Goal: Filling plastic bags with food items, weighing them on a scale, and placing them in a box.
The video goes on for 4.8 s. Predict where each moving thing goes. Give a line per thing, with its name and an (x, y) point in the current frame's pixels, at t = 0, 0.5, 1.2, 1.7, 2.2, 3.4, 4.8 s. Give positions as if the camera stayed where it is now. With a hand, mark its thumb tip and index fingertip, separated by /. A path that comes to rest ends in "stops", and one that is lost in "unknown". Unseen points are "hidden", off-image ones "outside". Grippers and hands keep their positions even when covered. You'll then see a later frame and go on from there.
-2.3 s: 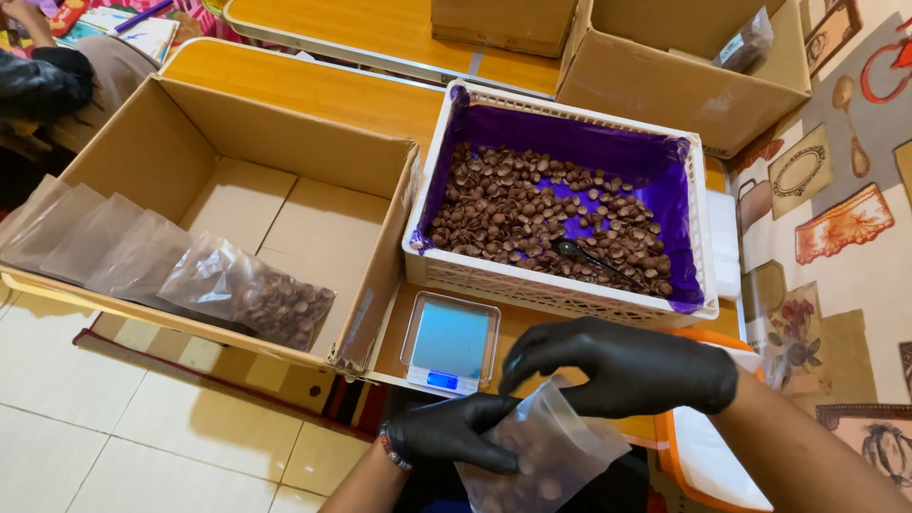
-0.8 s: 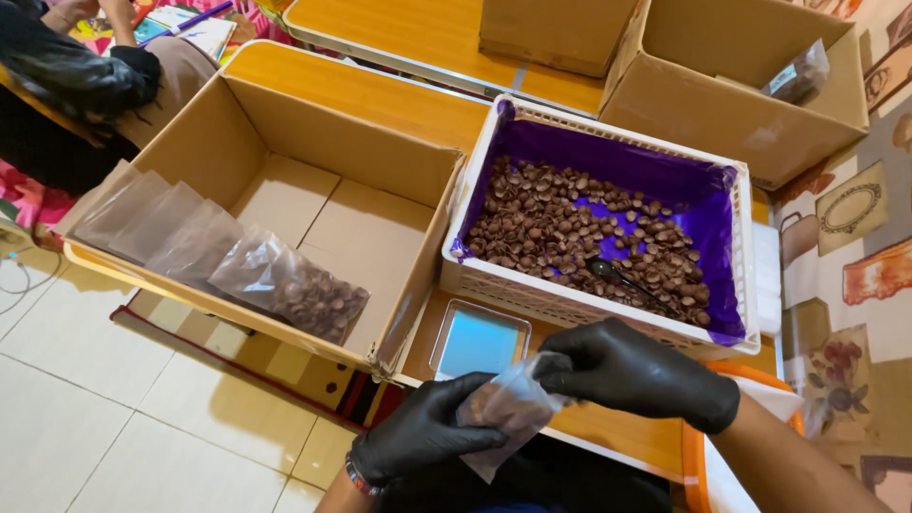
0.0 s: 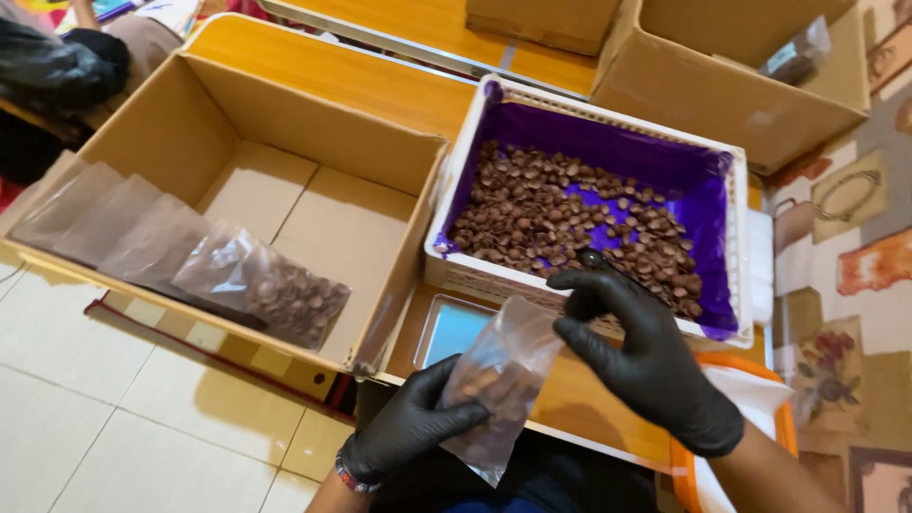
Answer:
clear plastic bag of chocolate cereal: (499, 388) (528, 405) (534, 418) (521, 463) (524, 457) (502, 426) (499, 419)
left hand: (489, 408)/(498, 370) (521, 424)/(533, 383) (520, 440)/(531, 394) (482, 478)/(509, 449) (498, 479)/(521, 430) (478, 450)/(499, 399) (482, 450)/(496, 384)
right hand: (558, 325)/(551, 285) (574, 414)/(576, 376) (600, 378)/(575, 353) (565, 386)/(557, 380) (565, 405)/(536, 357) (591, 420)/(569, 409) (568, 418)/(568, 412)

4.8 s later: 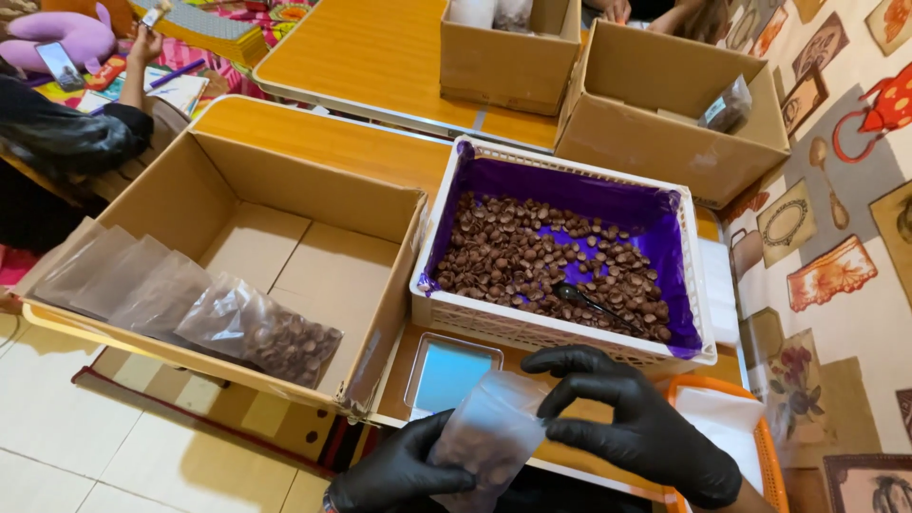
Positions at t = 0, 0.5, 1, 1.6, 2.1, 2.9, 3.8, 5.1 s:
clear plastic bag of chocolate cereal: (487, 440) (498, 446) (500, 440) (516, 443) (503, 427) (542, 439) (540, 446) (535, 459)
left hand: (473, 475)/(485, 412) (488, 499)/(502, 421) (495, 483)/(504, 421) (505, 484)/(510, 425) (503, 470)/(497, 421) (544, 476)/(538, 424) (510, 427)/(517, 423) (518, 436)/(530, 424)
right hand: (547, 429)/(548, 425) (552, 427)/(541, 433) (548, 420)/(553, 420) (557, 383)/(541, 376) (578, 367)/(556, 323) (526, 467)/(533, 396) (571, 439)/(564, 423) (560, 466)/(560, 440)

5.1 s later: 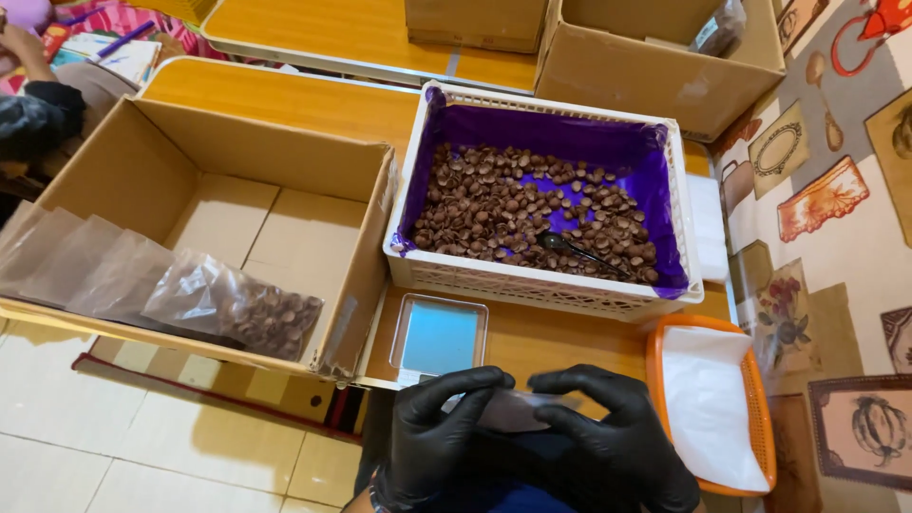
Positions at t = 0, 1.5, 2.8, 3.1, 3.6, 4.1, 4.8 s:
clear plastic bag of chocolate cereal: (509, 409) (505, 412) (517, 422) (521, 416) (494, 383) (502, 399) (503, 397)
left hand: (488, 390)/(500, 377) (517, 433)/(518, 386) (523, 442)/(518, 418) (521, 442)/(515, 414) (508, 411)/(497, 378) (519, 429)/(510, 390) (512, 430)/(503, 391)
right hand: (536, 413)/(535, 388) (491, 364)/(516, 359) (509, 367)/(512, 360) (516, 356)/(513, 349) (527, 382)/(510, 372) (539, 364)/(533, 360) (521, 354)/(513, 350)

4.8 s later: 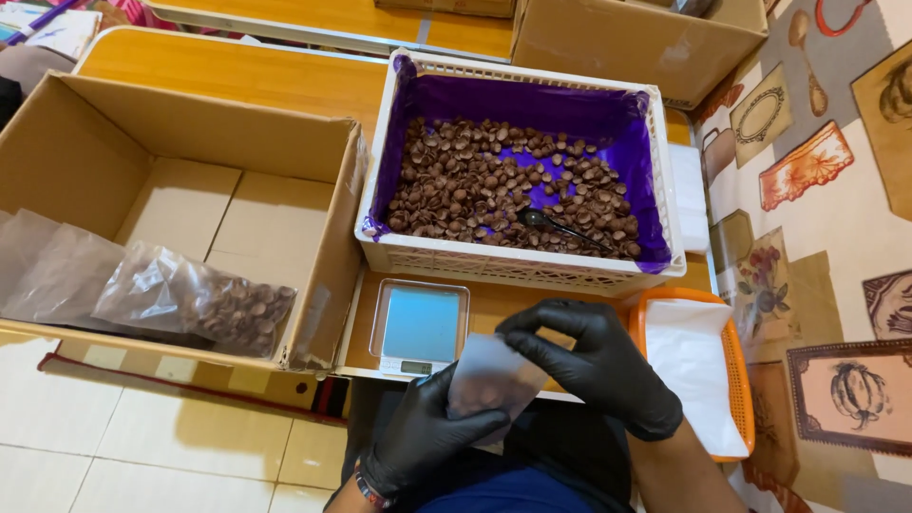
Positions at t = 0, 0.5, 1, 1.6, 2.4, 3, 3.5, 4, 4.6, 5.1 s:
clear plastic bag of chocolate cereal: (493, 385) (486, 396) (488, 406) (476, 396) (172, 264) (224, 325) (175, 325) (175, 315) (163, 305) (201, 305)
left hand: (503, 418)/(493, 377) (503, 414)/(489, 387) (505, 425)/(498, 406) (491, 433)/(482, 388) (134, 273)/(95, 280) (121, 281)/(106, 289) (76, 276)/(62, 284) (80, 269)/(58, 262) (79, 279)/(31, 270) (54, 267)/(45, 279)
right hand: (511, 342)/(503, 338) (452, 347)/(491, 345) (451, 343)/(491, 344) (466, 337)/(471, 324) (186, 240)/(187, 226) (221, 311)/(218, 309) (166, 313)/(169, 307) (152, 305)/(155, 296) (143, 225)/(146, 201) (284, 333)/(282, 327)

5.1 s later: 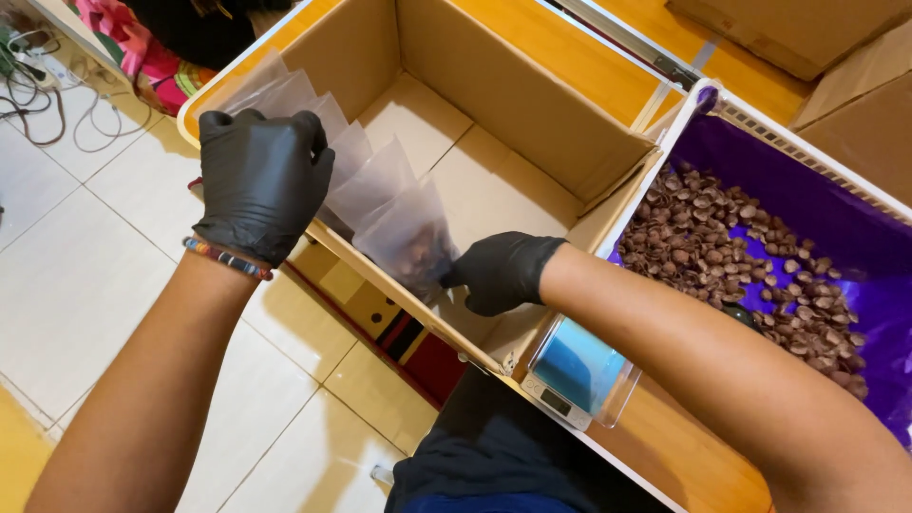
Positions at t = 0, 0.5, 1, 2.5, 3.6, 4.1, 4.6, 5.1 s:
clear plastic bag of chocolate cereal: (409, 242) (419, 247) (415, 238) (457, 263) stops
left hand: (318, 150)/(307, 158) (377, 164)/(343, 129) (372, 206)/(352, 189) outside outside outside outside (751, 474)/(759, 468)
right hand: (467, 307)/(455, 293) (432, 306)/(438, 291) (425, 291)/(445, 292) (725, 378)/(757, 431) outside outside outside outside

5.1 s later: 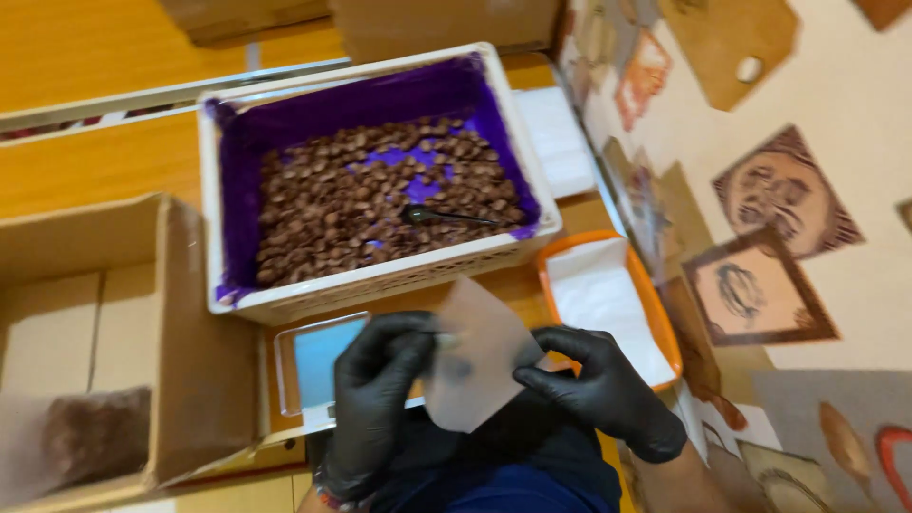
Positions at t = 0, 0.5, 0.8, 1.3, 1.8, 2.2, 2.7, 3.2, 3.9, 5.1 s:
empty clear plastic bag: (477, 356) (397, 397) (407, 379) (418, 382) (425, 382) (418, 406) (412, 406) (429, 373) (400, 385) (431, 391)
left hand: (429, 339)/(429, 330) (358, 391)/(364, 382) (340, 379)/(355, 363) (354, 380)/(357, 382) (328, 396)/(304, 349) (397, 392)/(403, 409) (406, 418)/(402, 366) (388, 415)/(397, 410) (404, 407)/(382, 335) (403, 387)/(410, 362)
right hand: (515, 374)/(514, 354) (480, 369)/(469, 342) (472, 341)/(475, 333) (484, 334)/(483, 338) (487, 342)/(475, 325) (436, 388)/(431, 336) (419, 367)/(427, 364) (459, 328)/(459, 317) (452, 382)/(429, 369) (472, 372)/(450, 353)

